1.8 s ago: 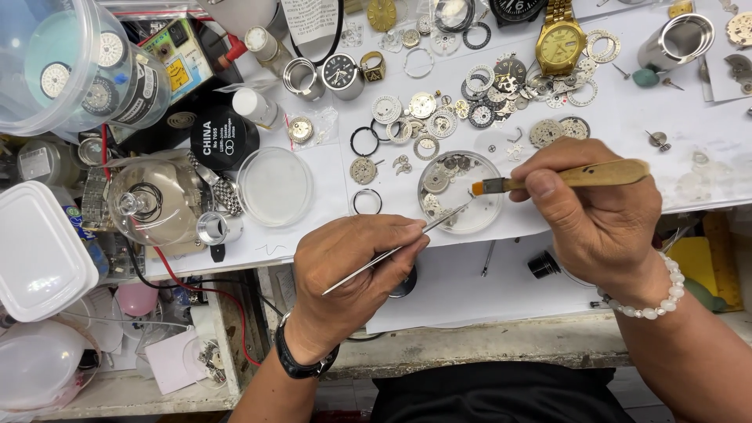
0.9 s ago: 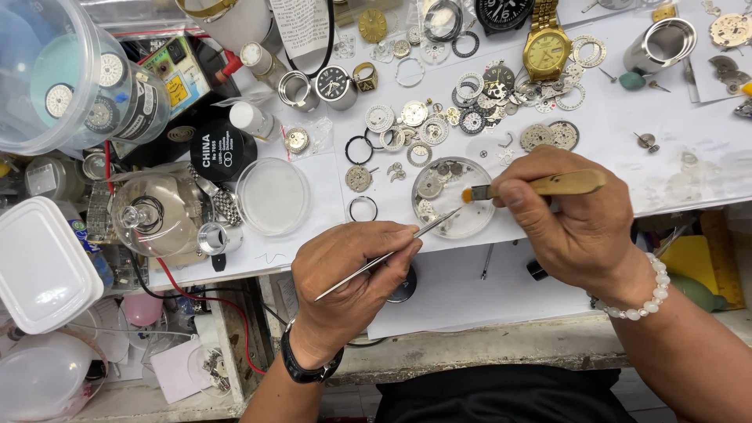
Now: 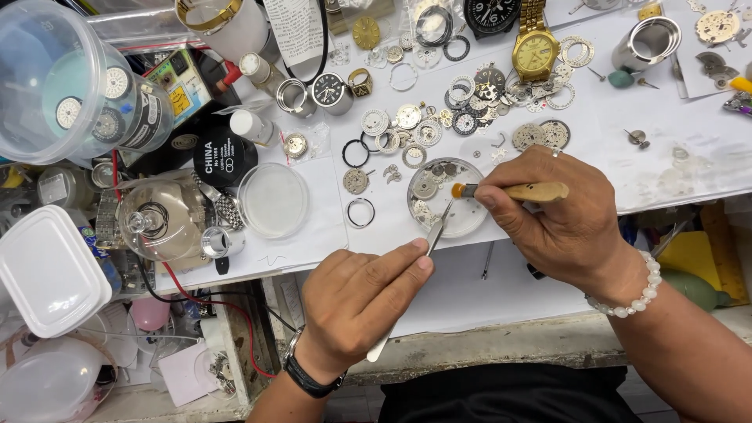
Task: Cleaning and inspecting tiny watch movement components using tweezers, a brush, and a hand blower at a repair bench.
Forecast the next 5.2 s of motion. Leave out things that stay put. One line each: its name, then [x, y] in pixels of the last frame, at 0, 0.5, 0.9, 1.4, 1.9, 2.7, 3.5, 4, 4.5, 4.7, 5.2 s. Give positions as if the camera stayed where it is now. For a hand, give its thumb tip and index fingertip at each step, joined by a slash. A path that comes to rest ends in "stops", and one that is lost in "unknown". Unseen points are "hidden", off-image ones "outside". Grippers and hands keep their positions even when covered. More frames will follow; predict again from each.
metal tweezers: [411, 277] [411, 276] [411, 271] [409, 268] [398, 264] [399, 270] [387, 276] [406, 284] [370, 279] [359, 288] [343, 287]
wooden-handled brush with orange bristles: [510, 192] [512, 183] [520, 178] [520, 177] [535, 175] [523, 180] [477, 171] [469, 172] [491, 171] [461, 189] [483, 199]
small silver watch bridge plate: [421, 211] [421, 211] [421, 211] [421, 211] [421, 211] [421, 211] [421, 211] [421, 211] [421, 211] [421, 211] [423, 227]
left hand: [415, 267]/[425, 263] [419, 265]/[426, 262] [414, 260]/[425, 257] [413, 259]/[425, 254] [417, 255]/[416, 247] [413, 259]/[420, 257] [409, 270]/[410, 263] [413, 267]/[424, 264] [392, 263]/[385, 255] [383, 273]/[375, 263] [370, 274]/[361, 263]
right hand: [486, 195]/[486, 188] [491, 183]/[495, 184] [496, 183]/[493, 180] [503, 175]/[500, 177] [519, 169]/[502, 174] [508, 177]/[500, 185] [456, 175]/[473, 182] [451, 178]/[470, 180] [463, 186]/[456, 181] [435, 203]/[433, 192] [456, 213]/[452, 205]

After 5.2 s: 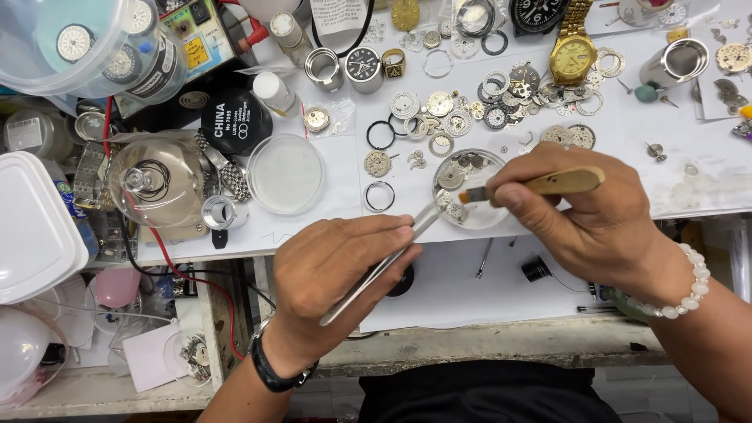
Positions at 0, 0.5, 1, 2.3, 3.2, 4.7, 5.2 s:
metal tweezers: [387, 261] [379, 258] [389, 258] [421, 270] [402, 262] [431, 267] [432, 267]
wooden-handled brush with orange bristles: [531, 187] [532, 193] [532, 202] [553, 181] [521, 185] [528, 172] [534, 170]
small silver watch bridge plate: [456, 213] [454, 197] [459, 196] [471, 196] hidden [488, 199] [486, 199]
left hand: [415, 251]/[410, 237] [410, 249]/[398, 236] [416, 250]/[411, 240] [431, 250]/[436, 253] [413, 242]/[421, 242] [442, 257]/[439, 262] [443, 258]/[439, 262]
right hand: [503, 197]/[495, 191] [504, 202]/[497, 201] [504, 213]/[492, 208] [531, 191]/[522, 184] [502, 196]/[491, 204] [497, 184]/[503, 177] [508, 182]/[508, 173]

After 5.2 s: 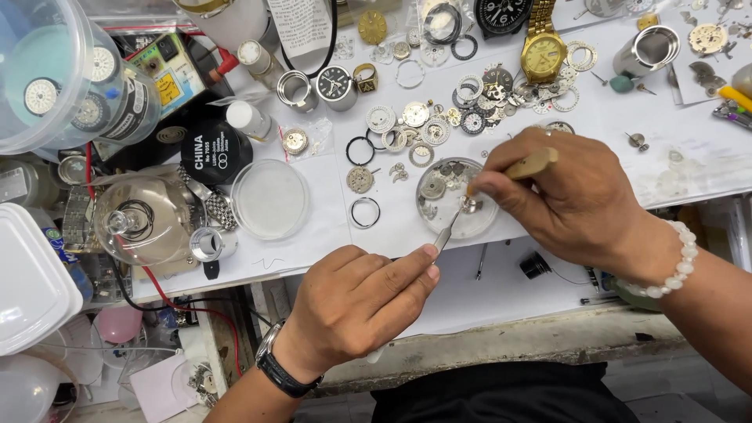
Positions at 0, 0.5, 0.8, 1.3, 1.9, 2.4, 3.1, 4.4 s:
wooden-handled brush with orange bristles: [511, 174] [503, 184] [501, 176] [497, 173] [494, 174] [495, 175] [499, 173] [493, 185]
right hand: [486, 189]/[486, 179] [483, 201]/[484, 189] [485, 191]/[484, 180] [476, 190]/[478, 175] [472, 194]/[473, 186] [474, 198]/[476, 190] [477, 190]/[479, 184] [468, 197]/[478, 185]

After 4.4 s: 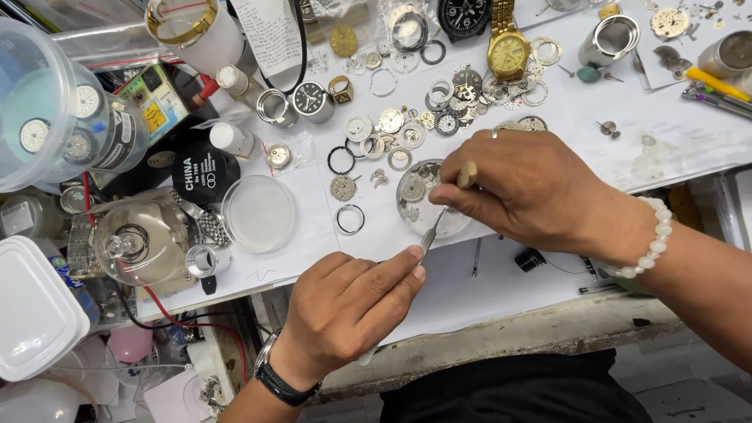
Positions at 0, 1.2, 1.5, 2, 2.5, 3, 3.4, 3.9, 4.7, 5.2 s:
metal tweezers: [404, 284] [404, 288] [375, 257] [394, 289] [398, 283] [399, 282] [398, 283] [399, 284] [395, 284] [392, 290]
wooden-handled brush with orange bristles: [463, 184] [477, 182] [544, 140] [493, 177] [480, 177] [471, 172] [465, 174] [477, 171] [483, 167] [482, 174]
left hand: [415, 269]/[411, 277] [412, 273]/[413, 278] [398, 261]/[391, 242] [402, 281]/[407, 272] [405, 271]/[407, 273] [406, 268]/[407, 276] [406, 269]/[406, 275] [408, 269]/[407, 278] [408, 269]/[404, 280] [402, 270]/[397, 289]
right hand: [440, 198]/[450, 186] [451, 202]/[452, 189] [521, 147]/[503, 154] [467, 194]/[467, 179] [459, 195]/[465, 181] [445, 188]/[454, 174] [438, 192]/[446, 180] [457, 189]/[454, 181] [461, 181]/[464, 168] [461, 186]/[462, 179]

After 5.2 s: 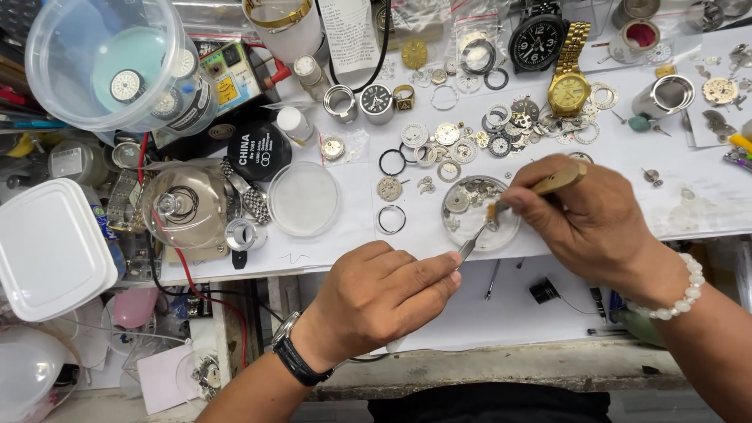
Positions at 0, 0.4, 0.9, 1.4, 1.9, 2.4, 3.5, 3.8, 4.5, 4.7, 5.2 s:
metal tweezers: [437, 286] [439, 285] [442, 283] [444, 282] [448, 282] [450, 284] [529, 249] [493, 258] [439, 200] [437, 197] [418, 210]
wooden-handled brush with orange bristles: [536, 192] [527, 190] [532, 193] [529, 195] [568, 190] [679, 205] [739, 171] [719, 178] [667, 199] [663, 203] [655, 201]
small silver watch bridge plate: [492, 221] hidden hidden hidden [489, 219] [484, 208] [546, 191] stops
left hand: [450, 268]/[442, 286] [451, 269]/[446, 281] [453, 269]/[450, 276] [454, 269]/[451, 276] [456, 273]/[456, 275] [459, 276]/[464, 273] [537, 236]/[540, 236] [510, 249]/[511, 239] [459, 188]/[456, 177] [454, 188]/[452, 172] [435, 199]/[432, 189]
right hand: [515, 200]/[513, 194] [506, 199]/[509, 191] [511, 206]/[506, 203] [509, 209]/[501, 203] [543, 200]/[523, 201] [647, 203]/[615, 198] [745, 158]/[676, 165] [748, 167]/[687, 170] [707, 194]/[664, 194] [695, 192]/[659, 197] [693, 193]/[659, 196]

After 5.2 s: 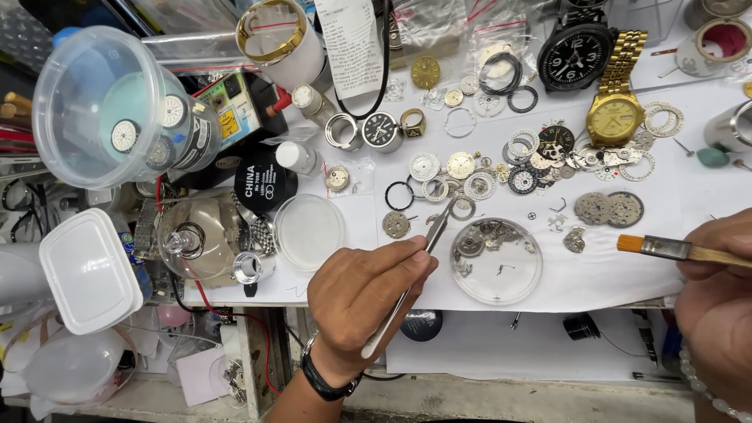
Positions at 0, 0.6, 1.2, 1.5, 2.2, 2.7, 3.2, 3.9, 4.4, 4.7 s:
metal tweezers: [410, 277] [420, 272] [416, 278] [414, 277] [387, 254] [461, 258] [521, 245] [547, 249] [542, 261] [544, 266]
wooden-handled brush with orange bristles: [723, 257] [726, 260] [726, 259] [728, 260] [734, 262] outside outside outside stops
left hand: [432, 262]/[424, 256] [432, 257]/[434, 255] [422, 263]/[429, 264] [424, 258]/[427, 262] [408, 240]/[403, 234] [487, 245]/[485, 236] [548, 232]/[549, 219] [559, 227]/[573, 222] [564, 241]/[557, 246] [561, 246]/[560, 252]
right hand: outside/[729, 250] outside/[727, 251] outside/[730, 250] outside/[730, 251] outside/[726, 252] outside/[745, 254] outside/[745, 250] outside/[742, 256] outside/[740, 258] outside/[732, 258]

